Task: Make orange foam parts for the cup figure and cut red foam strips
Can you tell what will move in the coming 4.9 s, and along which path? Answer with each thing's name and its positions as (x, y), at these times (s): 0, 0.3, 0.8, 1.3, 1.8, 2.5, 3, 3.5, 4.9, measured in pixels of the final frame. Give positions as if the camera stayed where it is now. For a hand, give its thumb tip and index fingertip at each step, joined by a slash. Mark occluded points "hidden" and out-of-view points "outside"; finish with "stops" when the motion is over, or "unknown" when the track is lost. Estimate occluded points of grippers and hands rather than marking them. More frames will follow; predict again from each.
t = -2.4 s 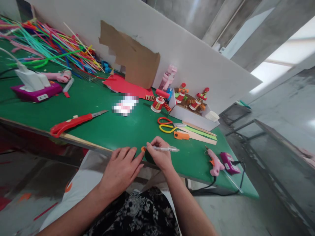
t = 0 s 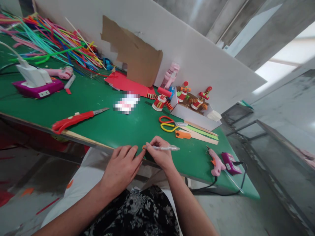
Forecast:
white pen: (163, 148) (164, 148) (169, 151) (167, 165) (168, 156) (166, 144) (165, 145) stops
right hand: (146, 143)/(151, 148) (146, 143)/(151, 148) (150, 139)/(148, 142) (151, 151)/(146, 149) (155, 142)/(150, 142) (152, 135)/(154, 137) (149, 137)/(154, 144) (148, 139)/(153, 145) (147, 140)/(152, 146)

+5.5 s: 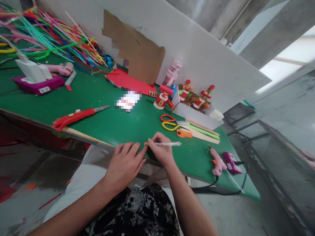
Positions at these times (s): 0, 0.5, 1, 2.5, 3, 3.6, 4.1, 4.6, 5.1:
left hand: (143, 156)/(146, 146) (143, 157)/(146, 147) (145, 159)/(148, 148) (145, 158)/(147, 148) (143, 159)/(148, 150) (130, 145)/(145, 143) stops

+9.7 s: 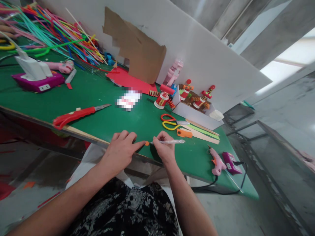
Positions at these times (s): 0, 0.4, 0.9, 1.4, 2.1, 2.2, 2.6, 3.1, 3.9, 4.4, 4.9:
white pen: (168, 142) (170, 141) (169, 145) (169, 143) (162, 144) stops
left hand: (131, 145)/(145, 142) (129, 145)/(145, 141) (135, 148)/(142, 143) (131, 144)/(135, 144) (132, 152)/(138, 145) stops
right hand: (155, 137)/(158, 143) (157, 132)/(160, 140) (155, 133)/(158, 136) (155, 135)/(156, 138) (146, 138)/(151, 142) (146, 138)/(151, 144) stops

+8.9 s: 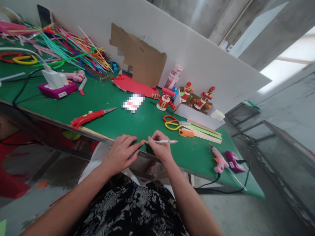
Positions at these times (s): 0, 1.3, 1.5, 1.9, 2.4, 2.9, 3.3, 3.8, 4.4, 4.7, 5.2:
white pen: (163, 142) (163, 141) (167, 140) (189, 149) (184, 140) (193, 138) stops
small orange foam disc: (143, 142) (143, 142) (143, 142) (143, 142) (143, 142) (143, 142) (145, 145) (145, 145) (153, 129) (157, 122) (164, 111)
left hand: (137, 150)/(143, 143) (137, 150)/(142, 143) (137, 150)/(142, 143) (136, 151)/(144, 143) (142, 136)/(140, 139) (142, 135)/(140, 140) (143, 130)/(141, 134) (143, 131)/(141, 136) (148, 140)/(147, 148) (149, 140)/(146, 146) (164, 111)/(162, 112)
right hand: (149, 137)/(154, 142) (149, 137)/(154, 142) (153, 134)/(157, 140) (184, 139)/(179, 137) (190, 142)/(183, 131) (174, 138)/(173, 140) (146, 141)/(147, 142) (150, 141)/(149, 142) (157, 140)/(154, 141) (158, 140)/(155, 140) (163, 111)/(165, 110)

